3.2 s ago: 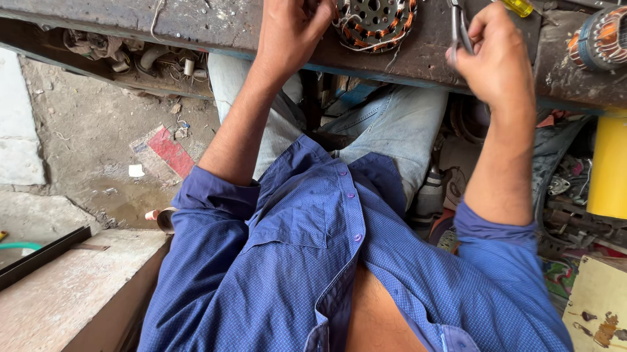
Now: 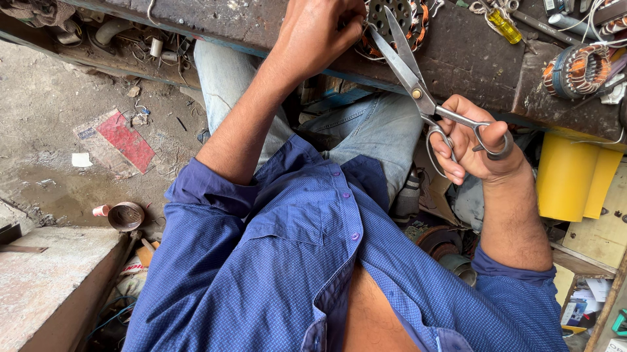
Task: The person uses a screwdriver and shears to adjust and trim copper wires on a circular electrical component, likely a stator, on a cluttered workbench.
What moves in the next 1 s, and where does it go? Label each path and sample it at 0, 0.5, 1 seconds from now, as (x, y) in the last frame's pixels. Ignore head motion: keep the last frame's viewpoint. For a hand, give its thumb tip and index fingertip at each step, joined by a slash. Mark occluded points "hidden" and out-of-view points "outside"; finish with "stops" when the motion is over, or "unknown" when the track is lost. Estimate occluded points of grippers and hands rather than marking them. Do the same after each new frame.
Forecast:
large metal shears: (418, 95) (417, 95) (400, 95)
right hand: (509, 126)/(447, 126) (506, 124)/(444, 123) (463, 143)/(423, 126)

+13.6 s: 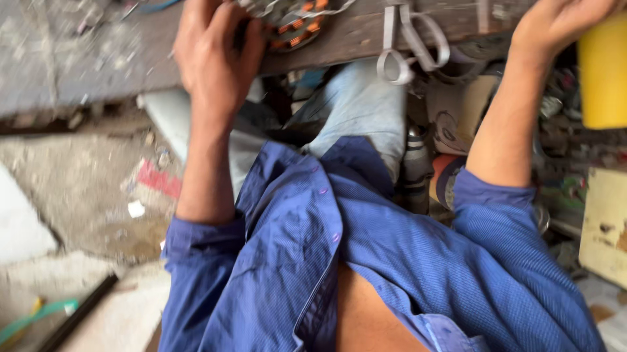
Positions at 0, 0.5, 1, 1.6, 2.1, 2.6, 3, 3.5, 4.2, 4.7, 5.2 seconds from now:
round flat stator with copper windings: (286, 12) (289, 25) (282, 18) outside (278, 0) (288, 14) (292, 14) stops
left hand: (251, 28)/(242, 28) (258, 32)/(247, 31) (260, 24)/(252, 15) (262, 25)/(251, 17) (261, 25)/(248, 19) (257, 26)/(255, 20) (271, 28)/(263, 22) unknown

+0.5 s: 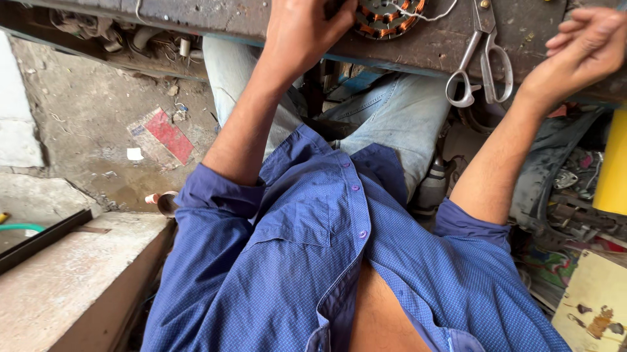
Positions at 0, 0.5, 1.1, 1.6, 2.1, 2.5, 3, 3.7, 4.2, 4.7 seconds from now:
round flat stator with copper windings: (384, 6) outside outside outside outside outside stops
left hand: (352, 2)/outside outside outside outside outside (369, 1)/outside unknown
right hand: (625, 12)/(582, 9) (456, 72)/(467, 71) (384, 16)/(405, 3) (369, 34)/(396, 4) (371, 50)/(398, 17) (375, 51)/(401, 21) stops

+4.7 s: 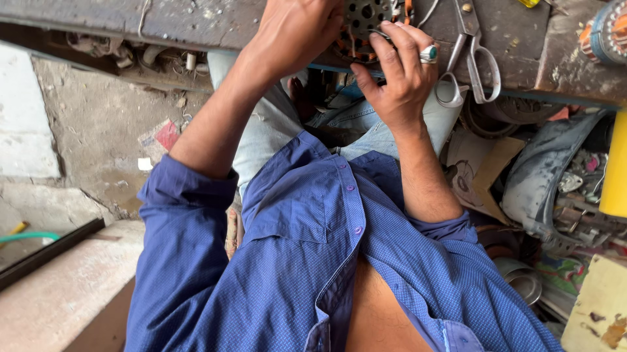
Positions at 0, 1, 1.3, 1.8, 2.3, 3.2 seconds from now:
left hand: (339, 16)/(335, 9) (343, 28)/(349, 19) (341, 29)/(343, 25) (337, 11)/outside (341, 26)/(342, 9) (342, 14)/(339, 17)
right hand: (348, 64)/(373, 36) (358, 66)/(383, 37) (355, 68)/(381, 39) (360, 65)/(381, 41) (364, 74)/(383, 49) (448, 89)/(481, 68)

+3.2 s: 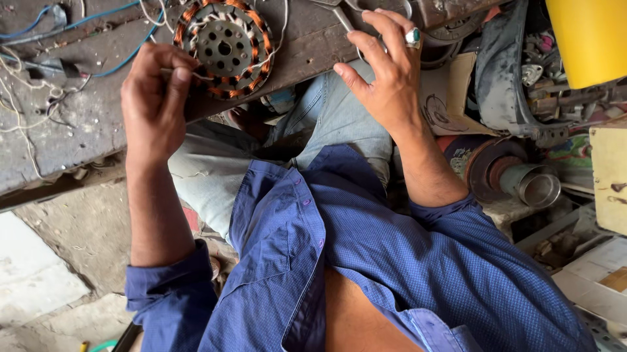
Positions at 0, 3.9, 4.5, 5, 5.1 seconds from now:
left hand: (188, 63)/(188, 67) (219, 89)/(194, 64) (221, 94)/(210, 73) stops
right hand: (337, 69)/(352, 37) (439, 20)/(450, 5) (433, 13)/outside (446, 13)/outside (451, 10)/outside

